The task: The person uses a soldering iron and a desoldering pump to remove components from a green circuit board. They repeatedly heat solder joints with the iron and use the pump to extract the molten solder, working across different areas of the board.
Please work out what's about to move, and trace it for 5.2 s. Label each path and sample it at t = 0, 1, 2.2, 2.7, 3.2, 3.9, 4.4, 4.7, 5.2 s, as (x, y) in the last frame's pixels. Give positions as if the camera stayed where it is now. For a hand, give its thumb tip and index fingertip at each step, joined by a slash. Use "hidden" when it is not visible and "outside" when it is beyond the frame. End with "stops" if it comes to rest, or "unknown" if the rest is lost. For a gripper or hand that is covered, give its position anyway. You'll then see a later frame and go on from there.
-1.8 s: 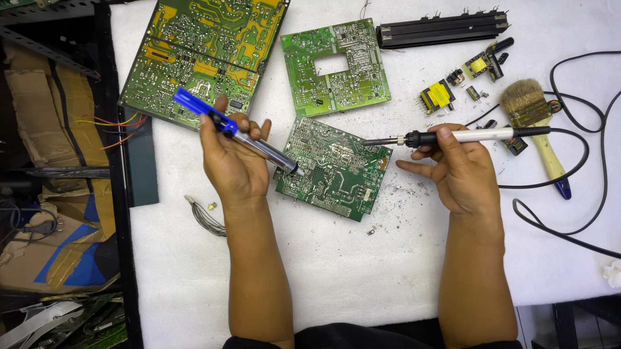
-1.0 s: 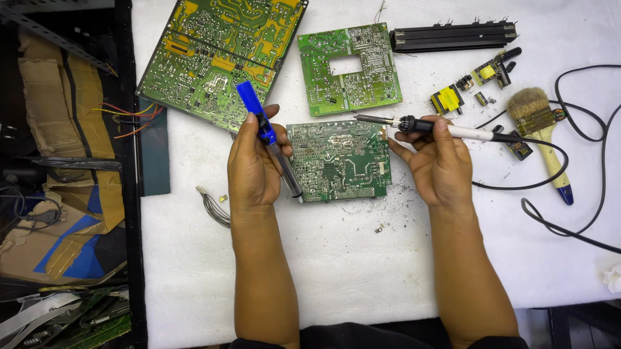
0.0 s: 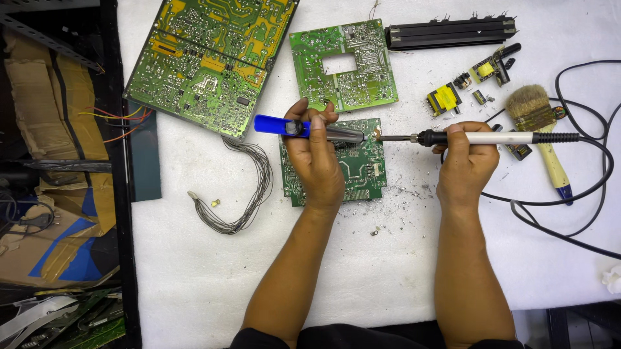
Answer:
blue and silver desoldering pump: (310, 130) (313, 128) (315, 128) (311, 131) (322, 131) (256, 146) (252, 135) (300, 128) (309, 128)
soldering iron with white handle: (471, 139) (463, 135) (457, 140) (461, 143) (471, 142) (467, 140) (465, 139) (465, 140) (462, 147)
left hand: (316, 121)/(307, 103) (319, 119)/(311, 102) (321, 118)/(310, 100) (318, 121)/(305, 102) (326, 122)/(315, 102) (195, 144)/(259, 142) (222, 126)/(224, 99) (282, 121)/(283, 97) (292, 124)/(292, 98)
right hand: (453, 125)/(448, 133) (442, 127)/(442, 133) (429, 136)/(434, 133) (435, 138)/(438, 135) (449, 133)/(453, 133) (444, 130)/(445, 132) (444, 130)/(443, 133) (444, 130)/(444, 133) (438, 140)/(442, 138)

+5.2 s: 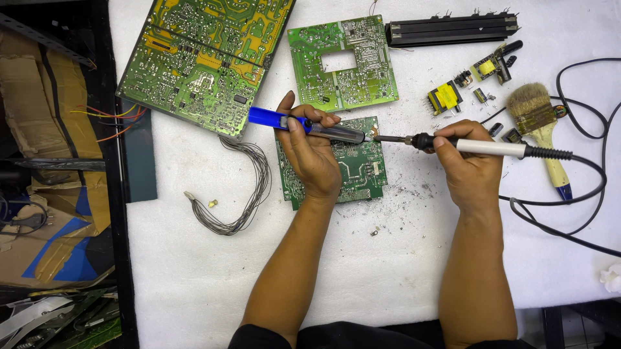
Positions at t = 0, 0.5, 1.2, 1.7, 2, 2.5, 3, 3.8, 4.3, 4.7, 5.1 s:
blue and silver desoldering pump: (309, 127) (308, 127) (306, 127) (307, 127) (309, 127) (320, 129) (258, 141) (219, 170) (248, 164) (248, 160) (248, 158)
soldering iron with white handle: (463, 146) (453, 164) (460, 155) (461, 150) (462, 149) (475, 144) (475, 140) (454, 125) stops
left hand: (291, 123)/(291, 97) (291, 124)/(291, 97) (294, 122)/(289, 96) (296, 122)/(292, 97) (299, 122)/(293, 96) (324, 121)/(311, 99) (193, 160)/(258, 122) (202, 162)/(186, 143) (234, 154)/(222, 132) (239, 150)/(226, 128) (240, 149)/(228, 125)
right hand: (438, 139)/(443, 137) (423, 153)/(428, 148) (438, 142)/(438, 142) (438, 139)/(437, 142) (439, 137)/(438, 143) (458, 129)/(460, 136) (459, 125)/(456, 130) (437, 119)/(434, 119) (431, 120)/(429, 133) stops

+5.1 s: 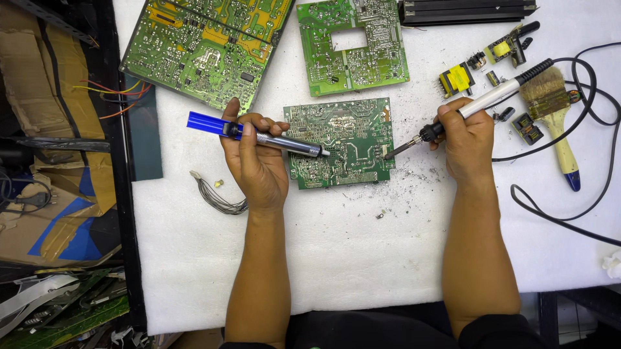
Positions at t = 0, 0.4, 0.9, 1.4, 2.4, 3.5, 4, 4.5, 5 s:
blue and silver desoldering pump: (256, 137) (260, 136) (274, 143) (332, 154) (281, 161) (303, 139) (311, 142) (326, 146) (349, 152)
soldering iron with white handle: (466, 111) (466, 111) (465, 112) (465, 117) (470, 113) (470, 110) (463, 113) (467, 117) (480, 114)
left hand: (248, 126)/(236, 102) (252, 126)/(238, 101) (269, 135)/(255, 108) (339, 147)/(319, 117) (209, 148)/(270, 162) (303, 129)/(286, 104) (313, 133)/(291, 107) (333, 138)/(310, 111) (359, 148)/(346, 118)
right hand: (442, 107)/(439, 120) (440, 108)/(438, 121) (433, 113)/(437, 123) (433, 118)/(438, 127) (443, 109)/(442, 119) (444, 105)/(442, 116) (436, 112)/(436, 121) (434, 120)/(439, 126) (450, 110)/(451, 118)

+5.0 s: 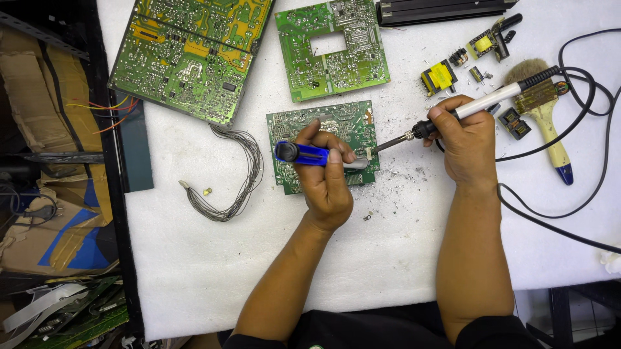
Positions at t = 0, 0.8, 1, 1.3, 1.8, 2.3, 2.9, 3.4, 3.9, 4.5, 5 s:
blue and silver desoldering pump: (325, 157) (223, 159) (206, 152) (195, 139) (199, 144) (200, 143) (194, 144) (194, 144) (196, 144) (198, 144) (204, 145)
soldering iron with white handle: (461, 111) (441, 112) (444, 110) (430, 134) (399, 158) (377, 167) (373, 170) (370, 173) (357, 192) (358, 194) (366, 186)
left hand: (334, 153)/(320, 124) (193, 138)/(186, 113) (168, 144)/(166, 118) (193, 127)/(165, 111) (196, 135)/(167, 113) (201, 135)/(172, 114) (196, 136)/(166, 115) (197, 136)/(168, 116) (199, 136)/(170, 115) (202, 136)/(172, 115) (209, 137)/(181, 115)
right hand: (431, 109)/(433, 117) (414, 107)/(413, 115) (423, 103)/(417, 109) (402, 129)/(403, 125) (379, 148)/(382, 149) (355, 161)/(362, 158) (350, 166)/(358, 159) (348, 170)/(355, 163) (334, 181)/(342, 176) (335, 185)/(342, 179) (342, 180)/(348, 174)

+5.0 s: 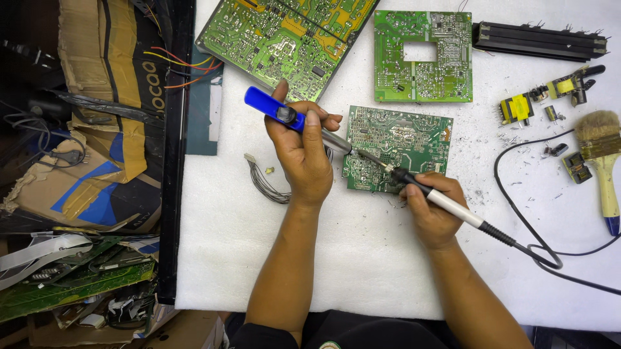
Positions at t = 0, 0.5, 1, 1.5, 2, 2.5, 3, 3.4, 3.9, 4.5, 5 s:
blue and silver desoldering pump: (300, 122) (283, 133) (269, 133) (303, 135) (305, 135) (302, 136) (302, 137) (306, 138) (312, 140) (349, 141) (274, 140)
soldering iron with white handle: (434, 197) (454, 187) (464, 181) (462, 192) (457, 187) (456, 187) (454, 187) (452, 191) (452, 194) (483, 179) (485, 182)
left hand: (309, 116)/(285, 87) (262, 129)/(291, 105) (255, 116)/(244, 85) (282, 117)/(303, 94) (287, 116)/(307, 98) (285, 118)/(304, 101) (287, 119)/(306, 101) (293, 121)/(312, 103) (302, 122)/(319, 104) (366, 140)/(361, 109) (245, 120)/(265, 96)
right hand: (409, 186)/(417, 182) (433, 176)/(436, 172) (448, 169)/(449, 164) (449, 180)/(442, 181) (442, 176)/(434, 178) (443, 175)/(434, 177) (441, 176)/(433, 177) (438, 181)/(433, 182) (435, 183)/(430, 184) (490, 170)/(476, 171) (485, 170)/(469, 173)

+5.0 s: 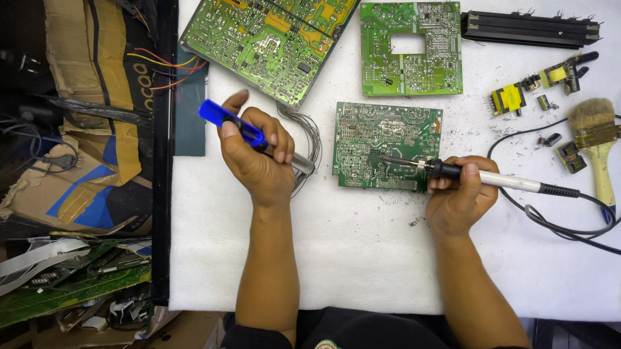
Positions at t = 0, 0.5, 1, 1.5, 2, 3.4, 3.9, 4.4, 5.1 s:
blue and silver desoldering pump: (258, 140) (265, 130) (330, 131) (304, 127) (321, 132) (381, 158) (311, 157) (303, 145) (355, 154)
soldering iron with white handle: (476, 175) (484, 170) (510, 161) (493, 163) (493, 162) (503, 158) (497, 159) (496, 159) (495, 166)
left hand: (227, 120)/(247, 95) (244, 119)/(243, 88) (326, 115)/(315, 90) (312, 114)/(304, 89) (329, 120)/(321, 96) (397, 158)/(389, 126) (259, 160)/(322, 159) (294, 130)/(296, 108) (363, 154)/(357, 121)
right hand: (475, 164)/(461, 167) (464, 160)/(466, 156) (504, 145)/(482, 158) (485, 145)/(468, 159) (485, 146)/(468, 160) (492, 140)/(479, 153) (481, 141)/(470, 157) (478, 143)/(467, 159) (478, 151)/(469, 164)

